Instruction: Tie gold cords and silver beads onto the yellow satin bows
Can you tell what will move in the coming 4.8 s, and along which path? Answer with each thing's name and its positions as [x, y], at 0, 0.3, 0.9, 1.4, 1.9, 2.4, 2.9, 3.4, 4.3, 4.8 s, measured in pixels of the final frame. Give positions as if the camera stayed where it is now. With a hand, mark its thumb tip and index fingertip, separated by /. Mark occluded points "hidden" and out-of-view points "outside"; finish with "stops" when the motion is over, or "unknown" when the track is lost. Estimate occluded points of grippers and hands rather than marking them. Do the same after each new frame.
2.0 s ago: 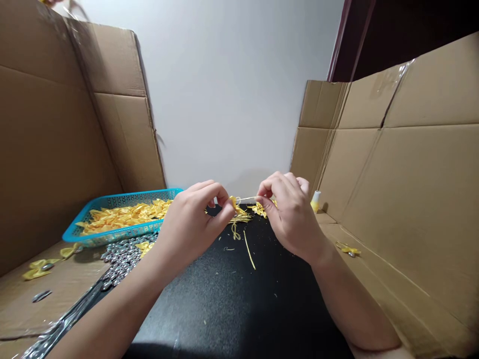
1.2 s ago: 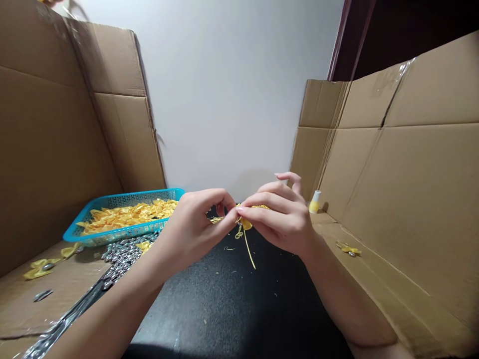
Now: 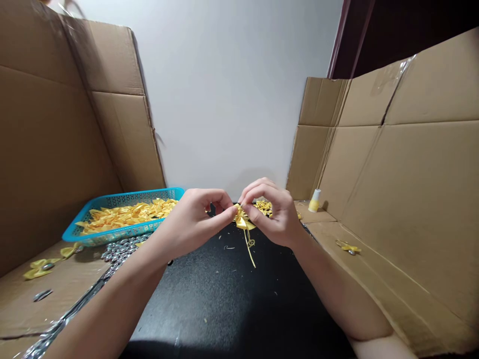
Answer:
left hand: [239, 207]/[230, 222] [239, 205]/[230, 222] [234, 211]/[228, 223] [236, 216]/[230, 229] [234, 210]/[227, 222] stops
right hand: [245, 206]/[246, 212] [248, 204]/[249, 208] [249, 218]/[260, 224] [252, 228]/[269, 222] [264, 200]/[266, 201] [250, 215]/[246, 220] [246, 223]/[245, 224] [249, 212]/[250, 219] [255, 205]/[255, 212] [246, 211]/[245, 218]

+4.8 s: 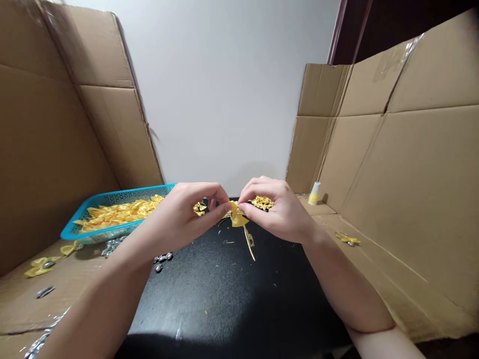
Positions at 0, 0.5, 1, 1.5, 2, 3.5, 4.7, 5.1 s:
yellow satin bow with gold cord and silver bead: [237, 214] [234, 213] [235, 214] [228, 212] [222, 217] [230, 225] [230, 219] [230, 215]
left hand: [231, 205]/[225, 215] [228, 204]/[222, 214] [228, 203]/[222, 216] [226, 204]/[224, 216] [225, 206]/[215, 220] [227, 209]/[216, 226] stops
right hand: [243, 207]/[242, 214] [266, 185]/[272, 187] [247, 203]/[245, 184] [230, 219]/[229, 222] [222, 218]/[225, 226] [240, 209]/[245, 207] [239, 214]/[240, 222] [241, 216]/[234, 219]

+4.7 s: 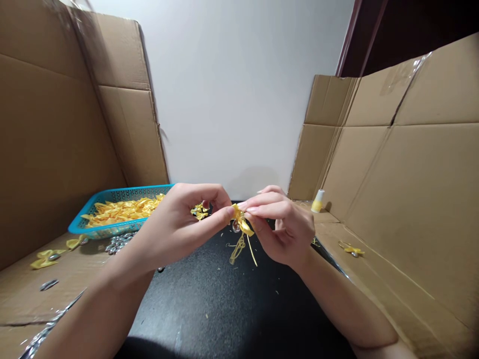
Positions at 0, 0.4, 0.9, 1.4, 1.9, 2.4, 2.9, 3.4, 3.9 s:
yellow satin bow with gold cord and silver bead: [241, 220] [241, 216] [237, 216] [243, 202] [249, 202] [251, 203] [249, 223] [239, 234] [237, 221]
left hand: [236, 208]/[224, 226] [235, 206]/[224, 225] [235, 207]/[227, 222] [239, 205]/[240, 203] [239, 210]/[238, 222] [235, 201]/[235, 210] [241, 209]/[238, 218] [237, 215]/[230, 226] [231, 204]/[229, 215]
right hand: [251, 216]/[252, 224] [251, 218]/[246, 221] [242, 213]/[239, 216] [248, 211]/[245, 213] [254, 213]/[246, 219] [266, 201]/[247, 191] [247, 208]/[251, 219] [242, 220]/[251, 231] [268, 186]/[267, 200]

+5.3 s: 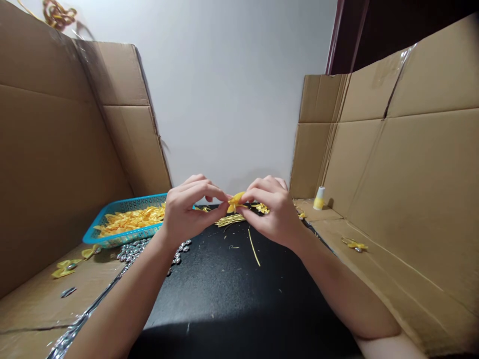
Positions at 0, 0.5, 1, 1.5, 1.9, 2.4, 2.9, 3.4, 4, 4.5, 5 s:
yellow satin bow with gold cord and silver bead: [236, 201] [226, 200] [234, 211] [234, 295] [249, 285] [249, 287] [249, 292] [247, 286] [242, 275] [244, 280] [240, 268]
left hand: [229, 198]/[228, 202] [220, 193]/[227, 194] [228, 210]/[226, 211] [228, 293]/[220, 297] [246, 282]/[238, 287] [246, 292]/[240, 294] [247, 291]/[238, 302] [247, 294]/[234, 300] [243, 282]/[230, 289] [245, 286]/[234, 290] [238, 277]/[230, 283]
right hand: [238, 205]/[240, 208] [263, 227]/[267, 226] [267, 201]/[285, 202] [271, 261]/[282, 266] [243, 282]/[245, 288] [245, 280]/[248, 288] [244, 281]/[253, 291] [260, 243]/[265, 259] [284, 249]/[291, 269] [253, 262]/[258, 257] [267, 256]/[274, 264]

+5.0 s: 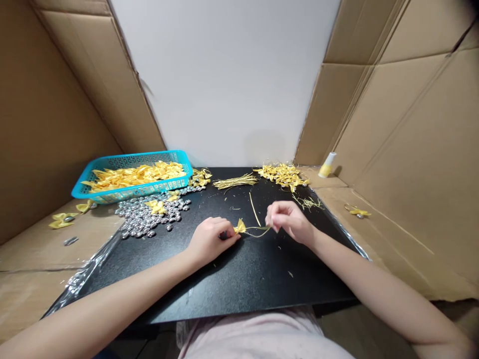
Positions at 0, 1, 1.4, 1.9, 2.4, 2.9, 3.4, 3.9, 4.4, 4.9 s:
yellow satin bow with gold cord and silver bead: [240, 227] [242, 230] [243, 234] [252, 240] [253, 247] [254, 249] [256, 252] [255, 252] [252, 245] [250, 242]
left hand: [238, 234]/[230, 239] [241, 234]/[232, 244] [245, 239]/[240, 242] [243, 238]/[243, 241] [245, 247]/[243, 253] [247, 247]/[243, 254] [247, 251]/[243, 258] [245, 249]/[244, 255] [243, 240]/[239, 246] [248, 242]/[248, 245]
right hand: [270, 218]/[276, 226] [247, 230]/[249, 232] [246, 231]/[247, 236] [246, 229]/[249, 233] [248, 235]/[250, 240] [248, 237]/[250, 242] [247, 240]/[250, 244] [247, 240]/[251, 245] stops

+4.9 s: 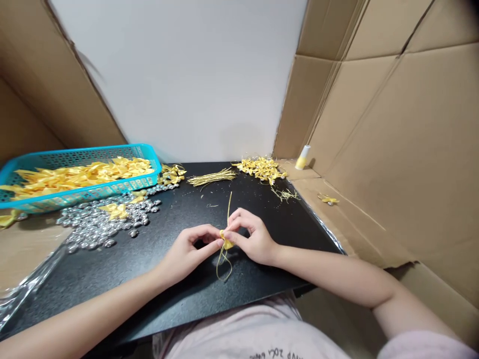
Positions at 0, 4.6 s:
yellow satin bow with gold cord and silver bead: [226, 240] [221, 130]
left hand: [224, 241]/[225, 244] [203, 145]/[199, 137]
right hand: [221, 236]/[225, 241] [229, 116]/[227, 127]

